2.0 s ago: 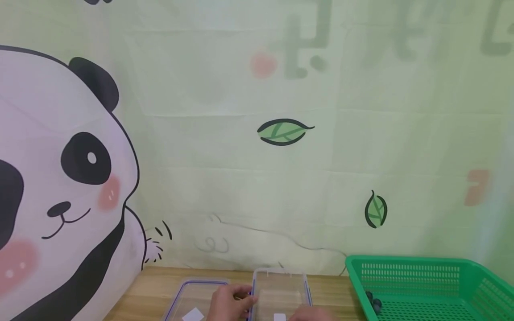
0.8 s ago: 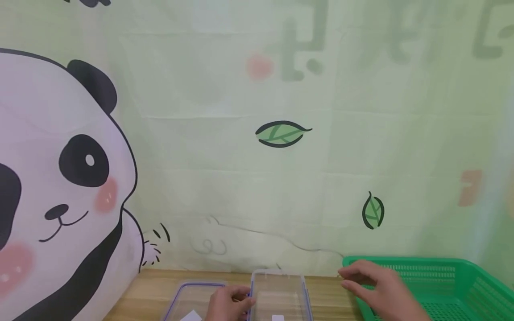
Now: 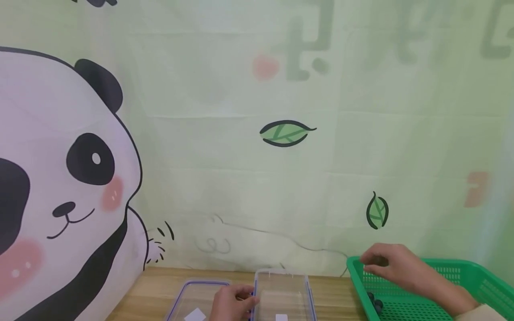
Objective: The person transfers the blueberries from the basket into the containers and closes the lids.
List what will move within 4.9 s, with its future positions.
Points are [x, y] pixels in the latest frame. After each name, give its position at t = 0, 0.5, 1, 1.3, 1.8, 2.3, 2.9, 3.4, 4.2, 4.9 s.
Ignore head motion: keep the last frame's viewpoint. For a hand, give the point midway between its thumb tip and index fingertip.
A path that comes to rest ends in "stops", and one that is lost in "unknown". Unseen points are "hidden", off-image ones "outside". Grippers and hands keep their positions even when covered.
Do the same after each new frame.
blueberry: [378, 304] [378, 304] [378, 304] [378, 304] [379, 303] [376, 293] [369, 261] [353, 261] [307, 299] hidden
right hand: [351, 259] [356, 267] [363, 281] [365, 287] [368, 293] [364, 282] [357, 253] [343, 253] [300, 286] [281, 320]

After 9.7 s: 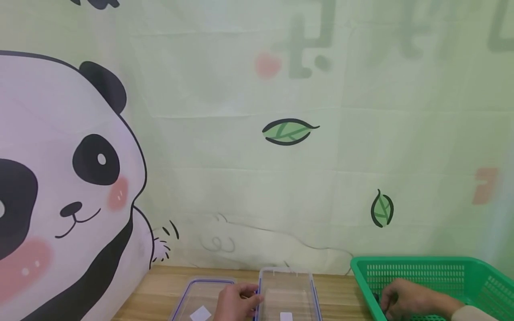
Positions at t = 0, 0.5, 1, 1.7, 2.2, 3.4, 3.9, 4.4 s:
blueberry: [388, 316] [385, 310] [381, 286] [367, 256] [347, 270] hidden hidden hidden
right hand: [371, 300] [372, 296] [369, 273] [358, 247] [341, 259] [289, 317] unknown

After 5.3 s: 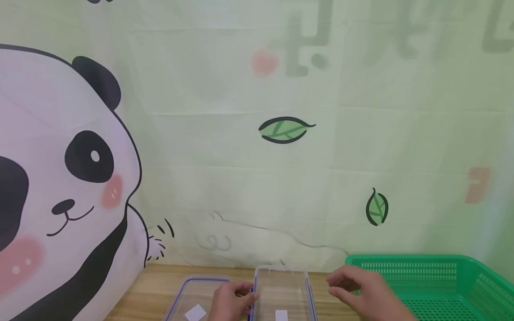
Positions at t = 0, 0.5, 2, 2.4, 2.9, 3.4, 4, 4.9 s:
blueberry: [370, 294] [370, 294] [370, 294] [370, 294] [374, 299] [374, 286] [366, 257] [337, 264]
right hand: [318, 279] [334, 267] [360, 272] [358, 283] [361, 289] [360, 275] [354, 250] [328, 255]

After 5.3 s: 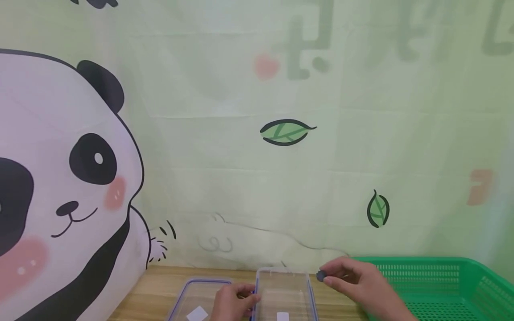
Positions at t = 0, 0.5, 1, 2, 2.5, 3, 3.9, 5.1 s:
blueberry: [321, 276] [284, 315] [286, 316] stops
right hand: [313, 267] [281, 301] unknown

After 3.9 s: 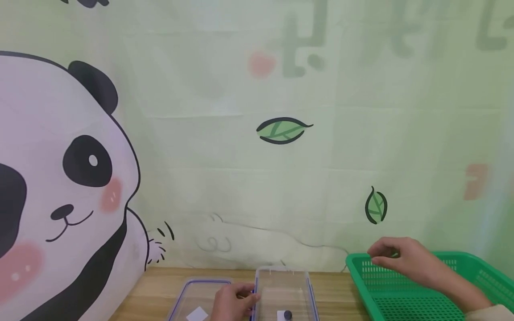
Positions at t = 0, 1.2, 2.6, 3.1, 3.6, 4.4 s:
blueberry: hidden hidden hidden [373, 292] [371, 268] [348, 263]
right hand: [358, 251] [360, 286] [360, 289] [359, 280] [359, 260] [339, 256]

